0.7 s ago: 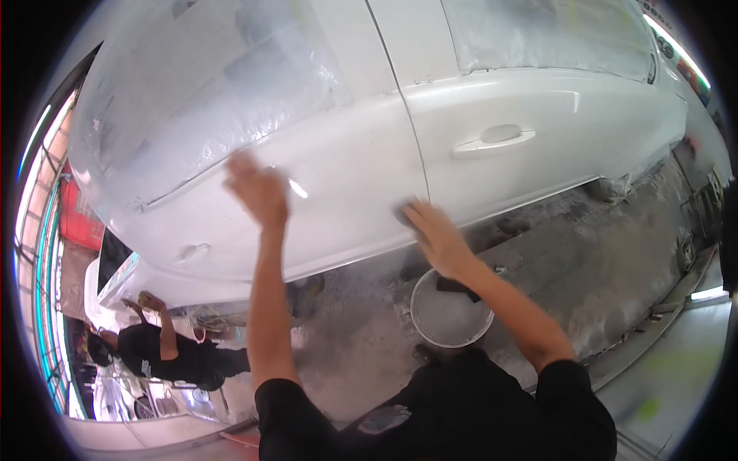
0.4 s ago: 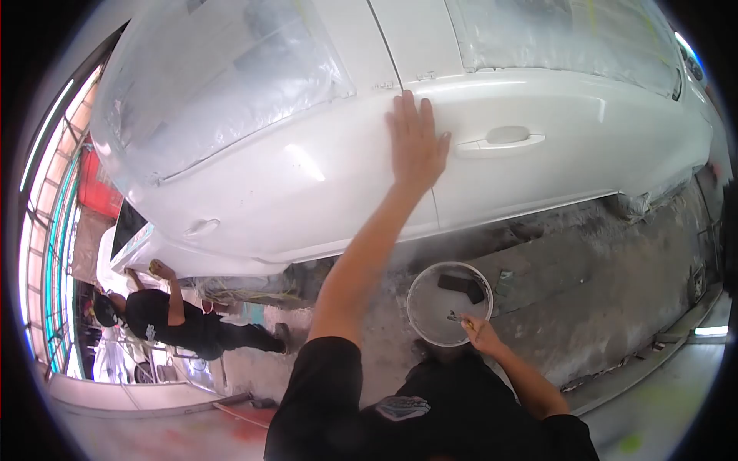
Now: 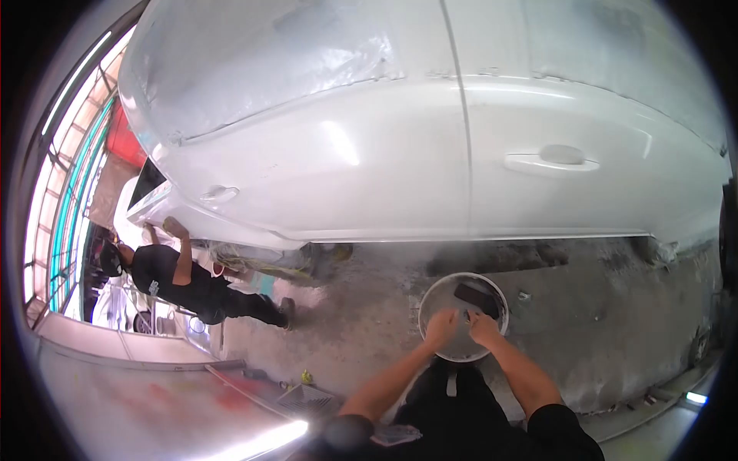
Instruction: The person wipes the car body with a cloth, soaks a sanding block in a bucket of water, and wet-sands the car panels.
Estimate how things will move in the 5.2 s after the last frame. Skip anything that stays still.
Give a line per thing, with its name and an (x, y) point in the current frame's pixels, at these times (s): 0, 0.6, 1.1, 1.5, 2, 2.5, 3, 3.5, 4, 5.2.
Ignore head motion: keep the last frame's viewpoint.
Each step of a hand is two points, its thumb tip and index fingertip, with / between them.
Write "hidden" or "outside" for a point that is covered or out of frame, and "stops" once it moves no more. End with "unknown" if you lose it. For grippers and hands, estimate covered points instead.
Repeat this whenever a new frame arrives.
dark grey sandpaper sheet: (467, 316) (464, 332) (432, 311) (452, 318) (442, 347) (418, 377) (400, 397) (447, 431) (431, 429) (417, 374)
left hand: (456, 317)/(455, 314) (464, 324)/(467, 330) (425, 301)/(433, 298) (445, 312)/(449, 311) (431, 338)/(436, 331) (391, 421)/(392, 420) (396, 398)/(398, 393) (437, 425)/(441, 424) (419, 422)/(425, 422) (409, 363)/(407, 357)
right hand: (472, 323)/(469, 309) (475, 335)/(475, 327) (442, 325)/(435, 300) (460, 313)/(458, 306) (449, 339)/(440, 326) (471, 321)/(458, 305) (437, 369)/(417, 362) (475, 169)/(442, 159) outside (406, 18)/outside

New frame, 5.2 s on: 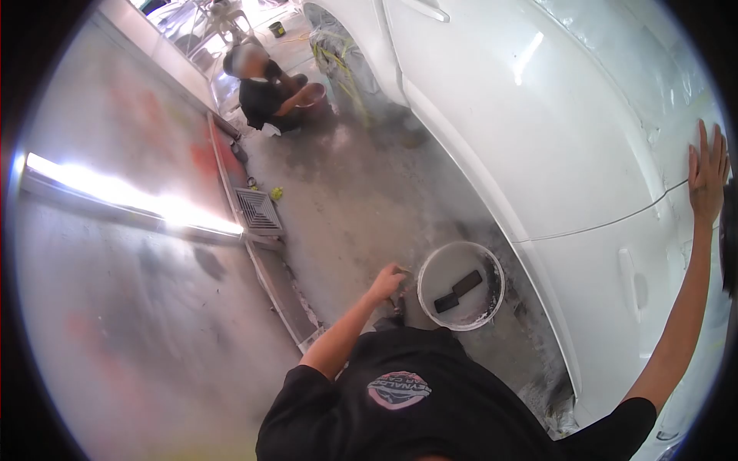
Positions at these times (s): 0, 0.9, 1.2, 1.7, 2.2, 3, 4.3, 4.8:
dark grey sandpaper sheet: (397, 290) hidden hidden (448, 286) (493, 307) (527, 76) (628, 159) (631, 167)
left hand: (402, 277)/(404, 270) (459, 282)/(460, 279) (457, 292)/(455, 291) (455, 281)/(452, 280) (503, 292)/(504, 293) (525, 76)/(530, 63) (628, 170)/(648, 157) (636, 188)/(653, 184)
right hand: (693, 146)/(702, 122) (700, 145)/(701, 118) (699, 161)/(701, 136) (699, 145)/(704, 121) (699, 153)/(707, 127) (695, 147)/(703, 122) (693, 155)/(705, 131) (698, 159)/(710, 138)

